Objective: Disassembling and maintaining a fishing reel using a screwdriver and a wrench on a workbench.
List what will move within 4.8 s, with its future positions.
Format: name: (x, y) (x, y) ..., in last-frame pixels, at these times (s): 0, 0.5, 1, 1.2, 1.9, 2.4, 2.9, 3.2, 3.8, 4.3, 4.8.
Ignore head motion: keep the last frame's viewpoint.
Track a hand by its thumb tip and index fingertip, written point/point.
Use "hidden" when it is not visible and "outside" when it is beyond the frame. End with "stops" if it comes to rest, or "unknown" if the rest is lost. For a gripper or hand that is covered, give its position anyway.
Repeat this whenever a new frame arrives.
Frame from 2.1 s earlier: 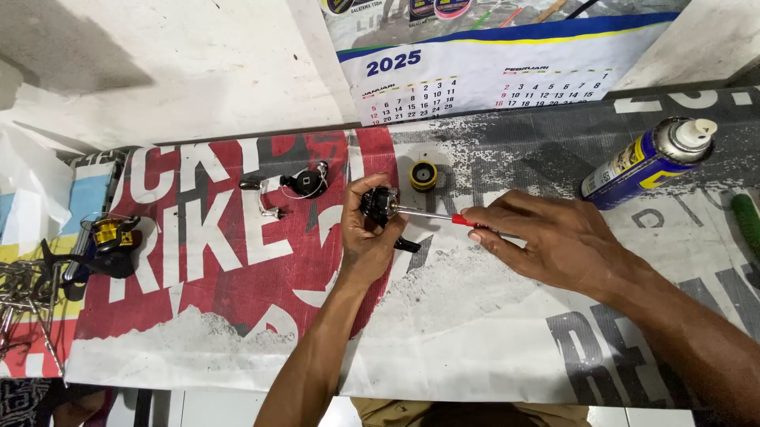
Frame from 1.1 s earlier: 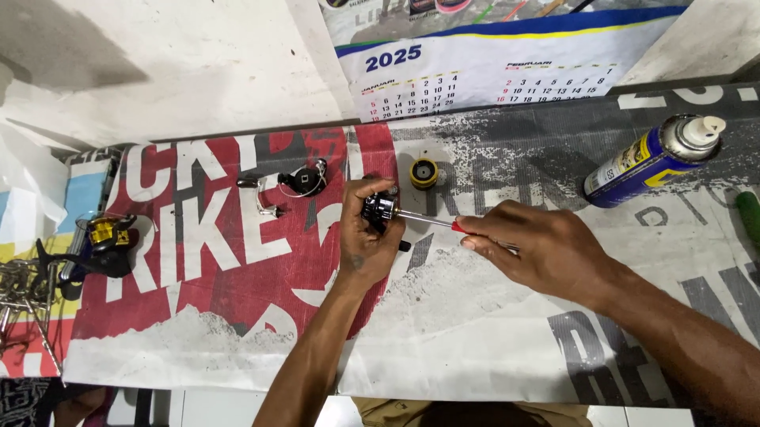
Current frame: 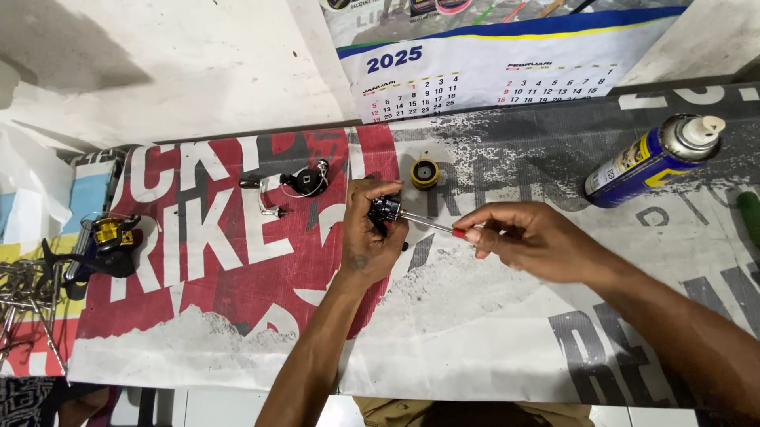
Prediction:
screwdriver with red and clear handle: (460, 234) (455, 224) (461, 234) (456, 225) (463, 231) (469, 213) (466, 214) stops
right hand: (478, 237)/(459, 231) (470, 235)/(464, 226) (476, 235)/(463, 230) (476, 235)/(468, 226) (475, 250)/(470, 232) (487, 225)/(478, 210) (485, 225)/(475, 212) (483, 226)/(472, 212) (479, 224)/(480, 222) (487, 225)/(477, 215) (482, 225)/(467, 215)

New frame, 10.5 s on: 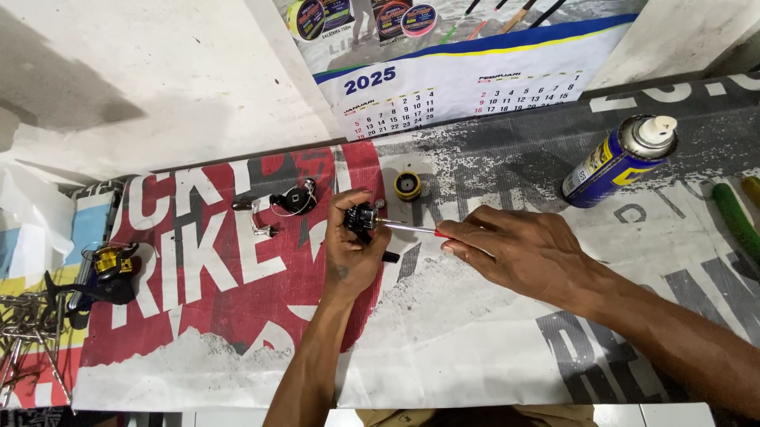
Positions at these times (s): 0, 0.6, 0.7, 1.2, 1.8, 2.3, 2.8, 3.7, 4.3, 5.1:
black fishing reel body: (361, 222) (362, 222) (362, 222) (362, 221) (363, 222) (368, 228) (368, 226) (332, 218) (317, 218) (356, 228)
screwdriver with red and clear handle: (442, 234) (439, 233) (438, 233) (440, 233) (439, 235) (444, 240) (443, 242) (487, 193) stops
left hand: (383, 226)/(365, 197) (386, 223)/(366, 199) (387, 223)/(367, 198) (385, 227)/(364, 199) (383, 226)/(369, 201) (385, 226)/(379, 207) (384, 235)/(378, 209) (307, 213)/(334, 176) (294, 216)/(320, 183) (343, 216)/(361, 190)
right hand: (453, 241)/(436, 227) (449, 243)/(431, 227) (449, 243)/(430, 227) (448, 245)/(429, 229) (450, 243)/(428, 225) (448, 244)/(435, 238) (449, 239)/(440, 244) (480, 198)/(480, 175) (451, 228)/(445, 205) (363, 230)/(338, 202)

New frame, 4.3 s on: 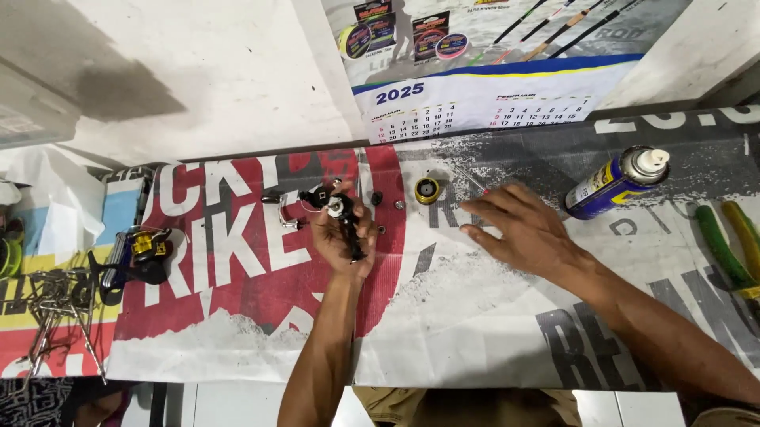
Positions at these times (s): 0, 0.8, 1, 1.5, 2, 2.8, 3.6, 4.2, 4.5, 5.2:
black fishing reel body: (342, 215) (382, 227) (385, 230) (409, 229) (479, 206) (470, 226) (452, 249) (452, 255) stops
silver reel crank handle with dark knob: (281, 212) (281, 212) (281, 212) (281, 212) (281, 212) (263, 225) (415, 262) (410, 262) stops
left hand: (322, 211)/(347, 182) (369, 215)/(385, 192) (372, 218)/(389, 183) (382, 221)/(381, 179) (291, 226)/(297, 203) (273, 237)/(272, 235) (425, 266)/(428, 255) (420, 262)/(422, 255) (416, 259)/(411, 227) (392, 274)/(418, 192)
right hand: (468, 231)/(463, 211) (392, 229)/(370, 203) (394, 233)/(371, 205) (409, 238)/(390, 200) (482, 210)/(470, 172) (477, 230)/(452, 196) (455, 257)/(425, 213) (446, 265)/(438, 213) (447, 261)/(438, 216) (451, 269)/(432, 220)

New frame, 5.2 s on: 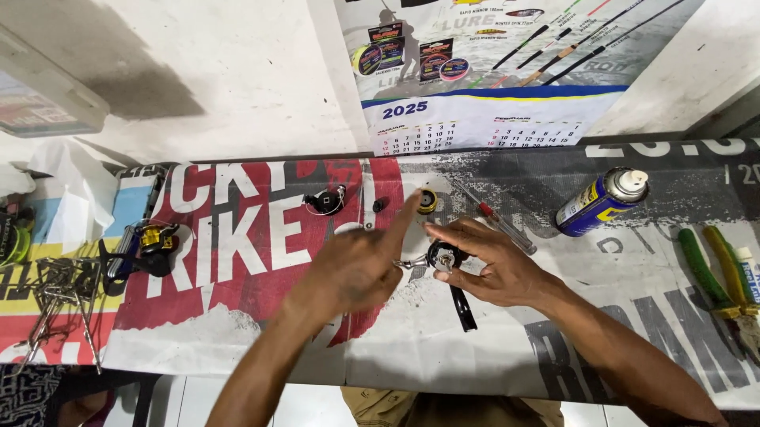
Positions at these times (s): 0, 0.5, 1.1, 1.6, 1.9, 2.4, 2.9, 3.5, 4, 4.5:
black fishing reel body: (445, 261) (466, 232) (459, 245) (453, 244) (447, 262) (453, 264) (449, 278) (445, 264) (452, 242) (447, 255)
silver reel crank handle with dark knob: (401, 263) (424, 246) (415, 257) (410, 257) (403, 260) (415, 272) (396, 269) (405, 271) (415, 257) (400, 258)
left hand: (387, 273)/(414, 197) (422, 281)/(423, 247) (401, 268)/(403, 243) (395, 258)/(401, 251) (386, 231)/(377, 189) (396, 285)/(382, 253) (368, 234)/(355, 197) (383, 258)/(376, 226) (408, 274)/(392, 235) (374, 226)/(360, 190)
right hand: (442, 271)/(426, 224) (461, 246)/(454, 209) (453, 254)/(441, 210) (450, 256)/(436, 215) (445, 278)/(444, 230) (455, 275)/(451, 239) (444, 290)/(433, 251) (442, 274)/(430, 228) (449, 253)/(448, 215) (444, 262)/(428, 242)

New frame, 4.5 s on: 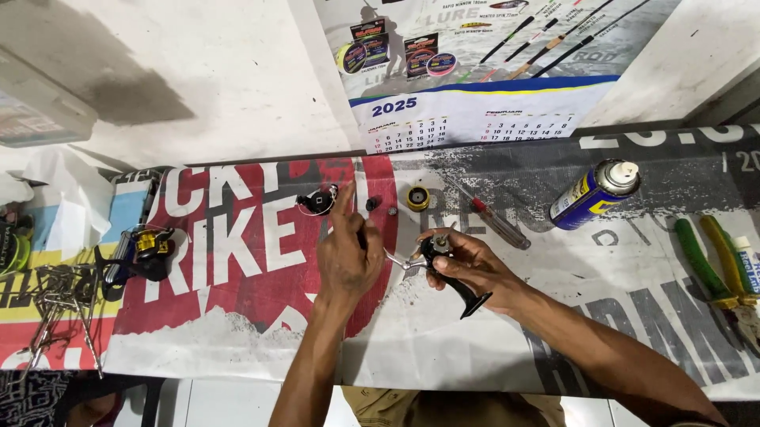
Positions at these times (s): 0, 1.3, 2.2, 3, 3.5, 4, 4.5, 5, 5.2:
black fishing reel body: (439, 254) (431, 276) (421, 286) (408, 261) (426, 250) (422, 258) (434, 234) (421, 254) (416, 263)
silver reel crank handle with dark knob: (392, 257) (396, 280) (388, 282) (368, 265) (383, 256) (384, 273) (401, 255) (390, 291) (388, 303)
left hand: (365, 227)/(350, 190) (385, 234)/(385, 203) (346, 225)/(370, 246) (311, 227)/(341, 239) (347, 224)/(375, 231) (398, 291)/(371, 255) (407, 263)/(392, 245) (359, 287)/(390, 303) (394, 257)/(404, 237)
right hand: (436, 261)/(420, 240) (424, 278)/(406, 248) (423, 289)/(413, 272) (455, 296)/(424, 245) (485, 273)/(477, 304) (484, 249)/(489, 293) (461, 307)/(471, 317) (434, 357)/(461, 340) (445, 362)/(461, 347)

